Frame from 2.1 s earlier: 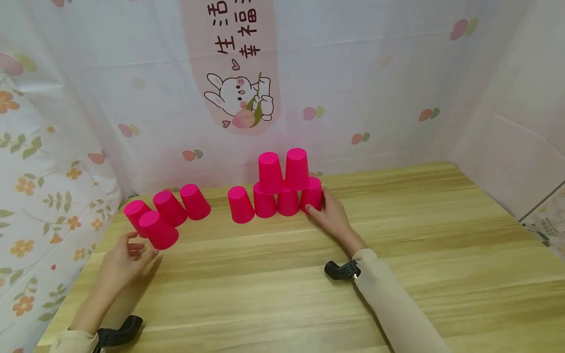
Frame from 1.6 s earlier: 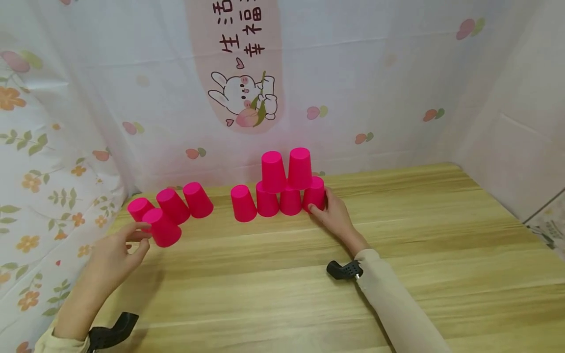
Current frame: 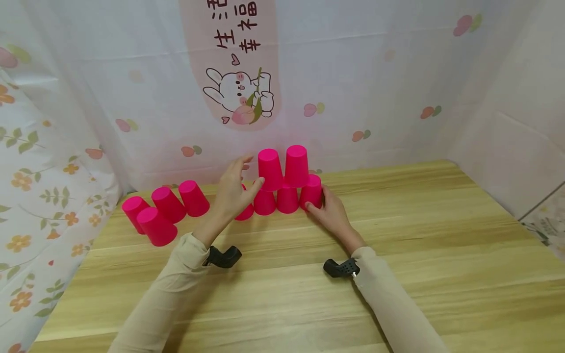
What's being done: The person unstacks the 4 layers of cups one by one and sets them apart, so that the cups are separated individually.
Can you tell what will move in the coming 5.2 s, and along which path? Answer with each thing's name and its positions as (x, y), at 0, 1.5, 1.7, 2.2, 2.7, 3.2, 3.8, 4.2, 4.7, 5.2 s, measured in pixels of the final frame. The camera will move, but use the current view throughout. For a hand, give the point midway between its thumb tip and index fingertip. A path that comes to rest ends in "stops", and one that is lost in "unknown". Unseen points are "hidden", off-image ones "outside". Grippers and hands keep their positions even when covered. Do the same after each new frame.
pink plastic cup: (270, 169) (270, 168) (270, 168) (267, 166) (257, 177) (222, 193) (177, 220) (155, 231) (166, 234) (179, 224)
left hand: (260, 167) (273, 165) (273, 166) (271, 165) (259, 178) (223, 196) (174, 219) (151, 230) (163, 232) (174, 224)

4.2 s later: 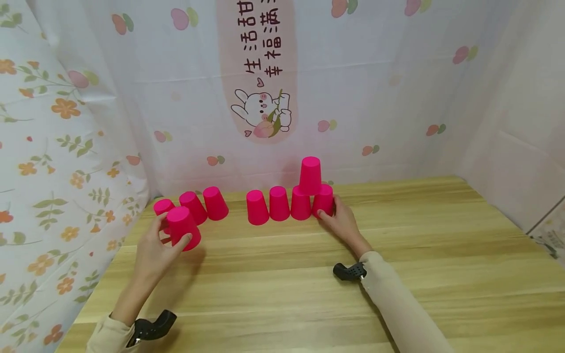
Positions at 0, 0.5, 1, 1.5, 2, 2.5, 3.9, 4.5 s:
pink plastic cup: (184, 228) (192, 232) (202, 224) (208, 224) stops
left hand: (182, 226) (191, 229) (200, 223) (205, 222) (207, 220) (204, 219) (284, 177) (297, 165)

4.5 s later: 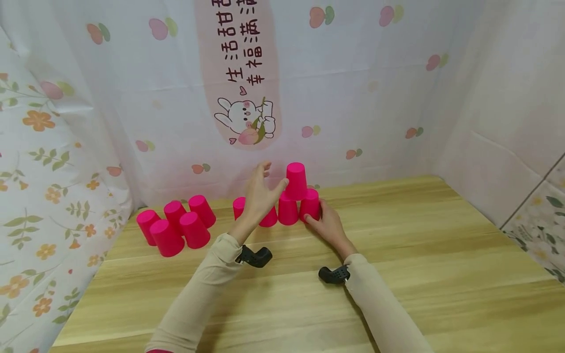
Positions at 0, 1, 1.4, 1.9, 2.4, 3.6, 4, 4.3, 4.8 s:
pink plastic cup: (297, 181) (296, 180) (294, 177) (288, 177) (278, 182) (228, 202) (202, 215) (182, 226) (148, 248)
left hand: (282, 171) (297, 173) (294, 171) (290, 172) (280, 178) (228, 200) (199, 213) (179, 224) (145, 246)

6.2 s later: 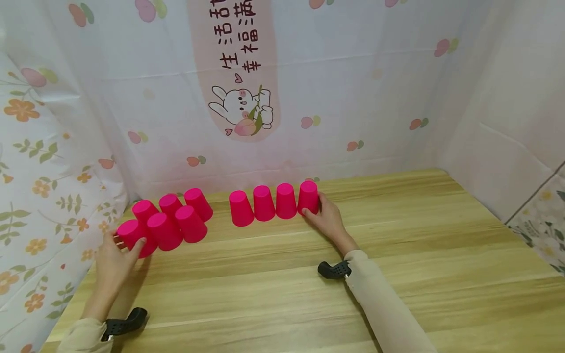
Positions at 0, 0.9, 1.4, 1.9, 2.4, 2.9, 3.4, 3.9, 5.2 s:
pink plastic cup: (241, 208) (241, 208) (241, 208) (241, 208) (242, 208) (239, 207) (228, 203) (196, 217) (137, 259)
left hand: (132, 236) (183, 214) (222, 200) (237, 196) (241, 196) (238, 198) (229, 196) (194, 208) (131, 253)

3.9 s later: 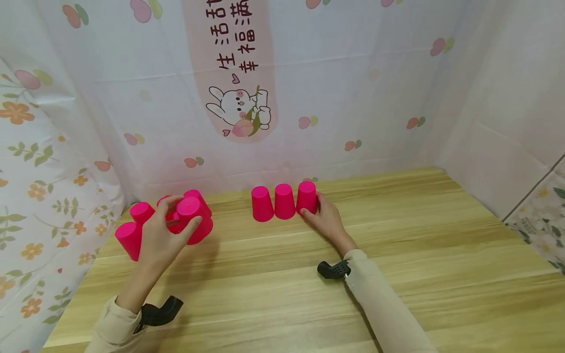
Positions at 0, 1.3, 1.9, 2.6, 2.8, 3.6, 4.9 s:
pink plastic cup: (194, 219) (135, 261) (140, 261) (139, 255) stops
left hand: (192, 210) (128, 255) (133, 255) (155, 235) (194, 234) (256, 201) (263, 200)

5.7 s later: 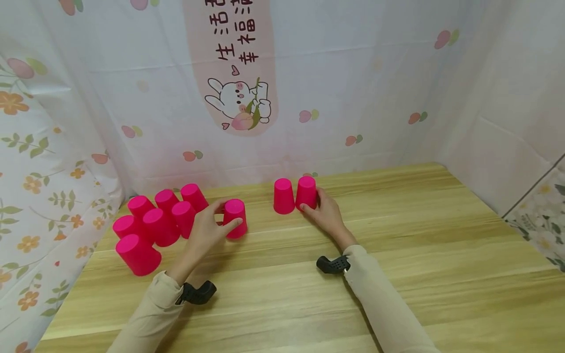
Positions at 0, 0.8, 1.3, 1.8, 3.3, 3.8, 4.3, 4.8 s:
pink plastic cup: (235, 219) (196, 241) (184, 244) (177, 244) (175, 238) stops
left hand: (239, 211) (195, 231) (182, 235) (175, 236) (206, 217) (255, 198) (278, 187) (287, 186)

